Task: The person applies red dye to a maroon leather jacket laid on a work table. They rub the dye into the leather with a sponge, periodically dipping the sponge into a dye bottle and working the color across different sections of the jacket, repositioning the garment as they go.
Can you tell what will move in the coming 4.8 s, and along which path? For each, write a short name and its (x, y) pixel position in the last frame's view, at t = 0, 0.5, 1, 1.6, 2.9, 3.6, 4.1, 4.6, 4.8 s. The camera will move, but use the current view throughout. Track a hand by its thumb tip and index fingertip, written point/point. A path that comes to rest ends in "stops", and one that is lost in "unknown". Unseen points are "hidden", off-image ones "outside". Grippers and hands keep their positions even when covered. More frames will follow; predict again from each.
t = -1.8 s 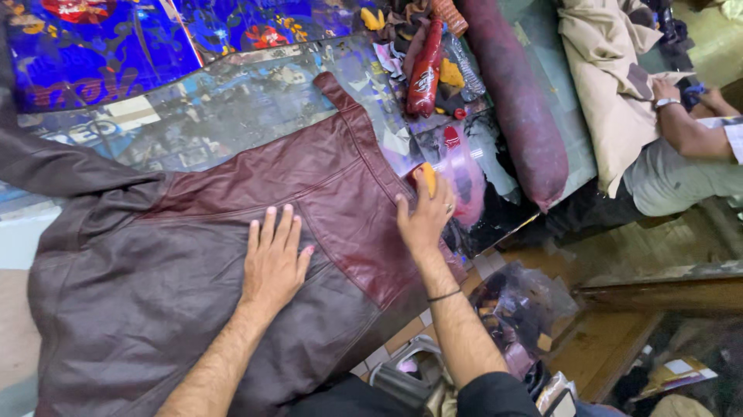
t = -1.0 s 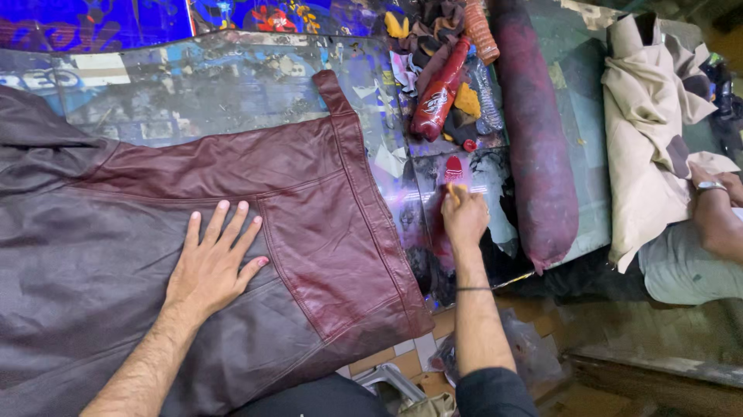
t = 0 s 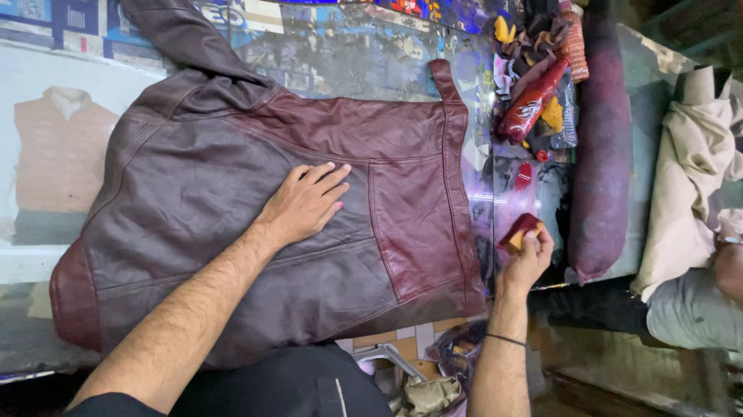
yellow dye-stained sponge: (520, 234) (390, 186) (383, 206) (381, 182) (383, 178) (410, 187) (377, 177) (381, 177) (372, 211)
left hand: (344, 206)/(349, 183) (358, 216)/(359, 186) (361, 220)/(361, 187) (362, 220)/(360, 186) (352, 215)/(356, 179) (339, 221)/(342, 180) (328, 230)/(329, 179) stops
right hand: (529, 225)/(534, 214) (399, 207)/(388, 192) (386, 216)/(377, 205) (386, 195)/(378, 177) (386, 194)/(372, 177) (402, 200)/(407, 184) (371, 186)/(370, 176) (378, 187)/(376, 176) (373, 224)/(367, 210)

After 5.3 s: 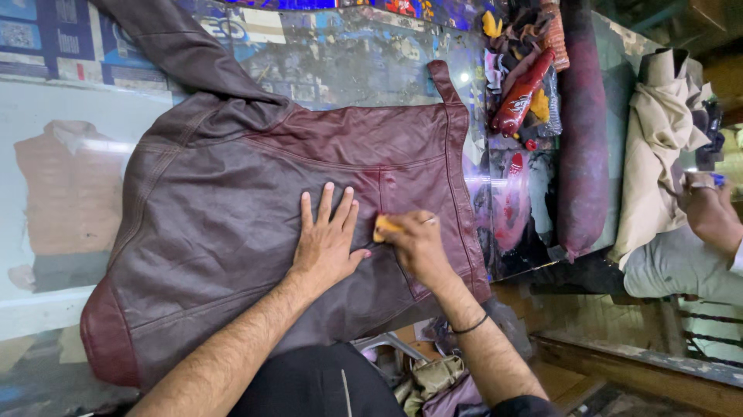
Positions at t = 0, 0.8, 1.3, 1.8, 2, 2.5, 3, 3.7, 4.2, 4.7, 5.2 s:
yellow dye-stained sponge: (387, 228) (379, 214) (382, 196) (419, 214) (406, 211) (398, 231) (413, 216) (393, 244) (382, 241) (348, 255) (347, 256)
left hand: (369, 254)/(354, 200) (365, 257)/(353, 194) (368, 254)/(355, 190) (369, 253)/(366, 202) (365, 256)/(365, 199) (365, 262)/(364, 200) (368, 262)/(368, 200) (343, 273)/(346, 211) (339, 278)/(341, 210) (337, 277)/(343, 213) (316, 292)/(322, 221)
right hand: (399, 240)/(383, 230) (385, 226)/(376, 215) (386, 213)/(375, 200) (422, 228)/(420, 212) (406, 228)/(406, 214) (394, 246)/(389, 236) (415, 233)/(408, 218) (384, 256)/(385, 238) (379, 256)/(376, 246) (353, 263)/(349, 252) (348, 270)/(344, 258)

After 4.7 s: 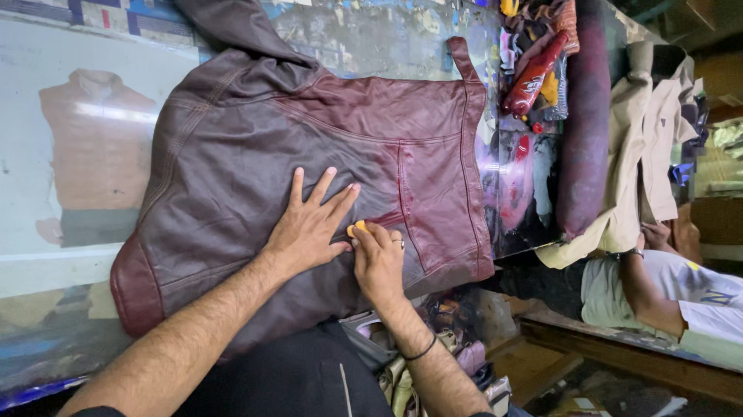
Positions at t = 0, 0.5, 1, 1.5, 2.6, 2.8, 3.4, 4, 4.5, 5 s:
yellow dye-stained sponge: (358, 229) (357, 230) (374, 230) (367, 229) (397, 210) (343, 236) (414, 205) (400, 144) (523, 161) (500, 185)
left hand: (347, 250)/(355, 187) (327, 264)/(336, 194) (326, 266)/(338, 192) (329, 268)/(339, 193) (326, 268)/(336, 193) (326, 268)/(335, 193) (318, 267)/(331, 197) (303, 257)/(298, 194) (293, 246)/(285, 188) (286, 237)/(279, 184)
right hand: (363, 238)/(359, 226) (358, 243)/(354, 232) (375, 240)/(369, 230) (357, 245)/(351, 230) (387, 232)/(377, 219) (356, 251)/(335, 237) (416, 220)/(404, 211) (407, 160)/(395, 150) (516, 159)/(523, 152) (501, 189)/(507, 179)

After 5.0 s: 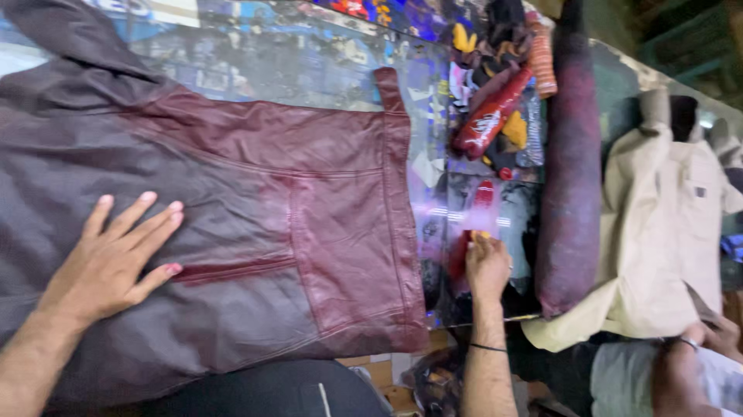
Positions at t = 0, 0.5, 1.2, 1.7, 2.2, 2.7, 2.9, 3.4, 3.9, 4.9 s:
yellow dye-stained sponge: (478, 237) (473, 253) (255, 254) (259, 216) (270, 275) (279, 243) (287, 270) (298, 222) (286, 205) (304, 223)
left hand: (179, 271)/(179, 212) (190, 221)/(202, 198) (174, 229)/(197, 167) (173, 241)/(197, 167) (180, 240)/(201, 174) (178, 236)/(197, 161) (180, 239)/(202, 164) (182, 241)/(205, 164) stops
right hand: (479, 242)/(487, 232) (467, 246)/(479, 237) (258, 265)/(250, 246) (263, 236)/(257, 213) (276, 294)/(272, 272) (274, 262)/(279, 246) (277, 276)/(291, 265) (281, 229)/(288, 212) (274, 222)/(281, 208) (297, 238)/(302, 224)

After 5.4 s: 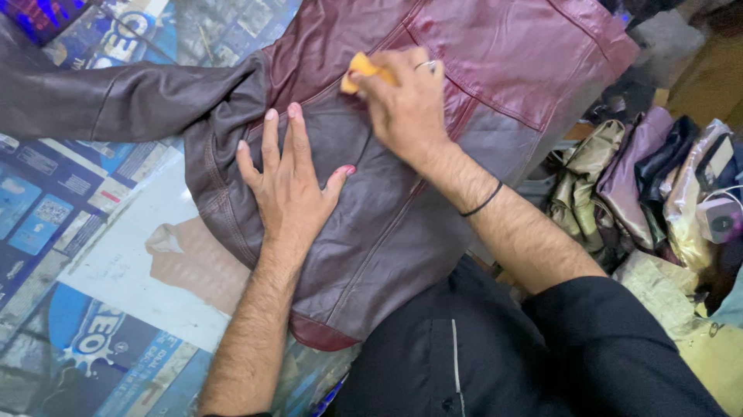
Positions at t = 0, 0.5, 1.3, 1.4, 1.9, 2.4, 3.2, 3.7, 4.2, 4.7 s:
yellow dye-stained sponge: (361, 73) (401, 87) (424, 73) (443, 84) (396, 120) (360, 119) (381, 73) (412, 42) (405, 103) (392, 124)
left hand: (349, 172)/(295, 110) (348, 171)/(308, 120) (336, 177)/(294, 127) (335, 176)/(297, 129) (371, 191)/(321, 140) (367, 189)/(318, 140) (384, 170)/(322, 112) (381, 164)/(332, 109) (410, 180)/(342, 140) (411, 185)/(345, 140)
right hand: (370, 92)/(358, 78) (406, 107)/(397, 95) (426, 89)/(420, 77) (445, 103)/(436, 91) (406, 139)/(397, 123) (382, 127)/(366, 120) (386, 87)/(378, 83) (417, 59)/(411, 50) (417, 120)/(402, 120) (411, 126)/(390, 131)

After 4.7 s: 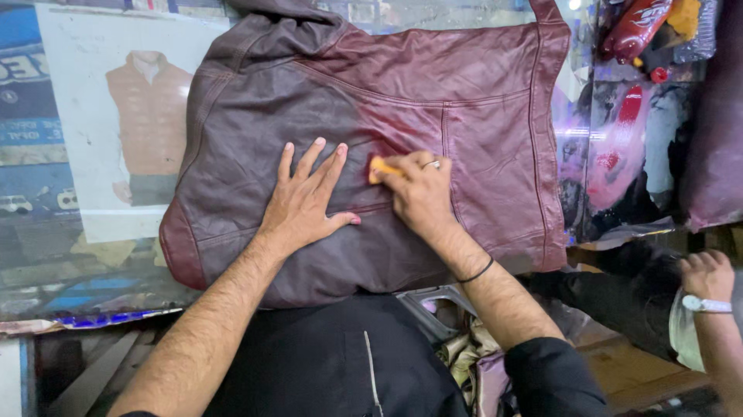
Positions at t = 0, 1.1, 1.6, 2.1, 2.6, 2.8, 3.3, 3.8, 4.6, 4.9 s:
yellow dye-stained sponge: (382, 170) (450, 151) (418, 112) (428, 173) (585, 165) (614, 165) (641, 113) (615, 179) (451, 234) (447, 237)
left hand: (358, 224)/(342, 147) (349, 236)/(332, 167) (348, 233)/(333, 163) (342, 234)/(324, 161) (329, 235)/(305, 166) (329, 234)/(305, 172) (337, 234)/(312, 170) (337, 230)/(324, 172) (283, 80)/(284, 61) (338, 69)/(310, 26)
right hand: (393, 184)/(376, 174) (447, 161)/(443, 155) (427, 128)/(411, 122) (439, 187)/(425, 177) (567, 166)/(585, 153) (606, 162)/(617, 153) (624, 111)/(639, 104) (599, 176)/(611, 167) (470, 232)/(450, 206) (471, 236)/(456, 208)

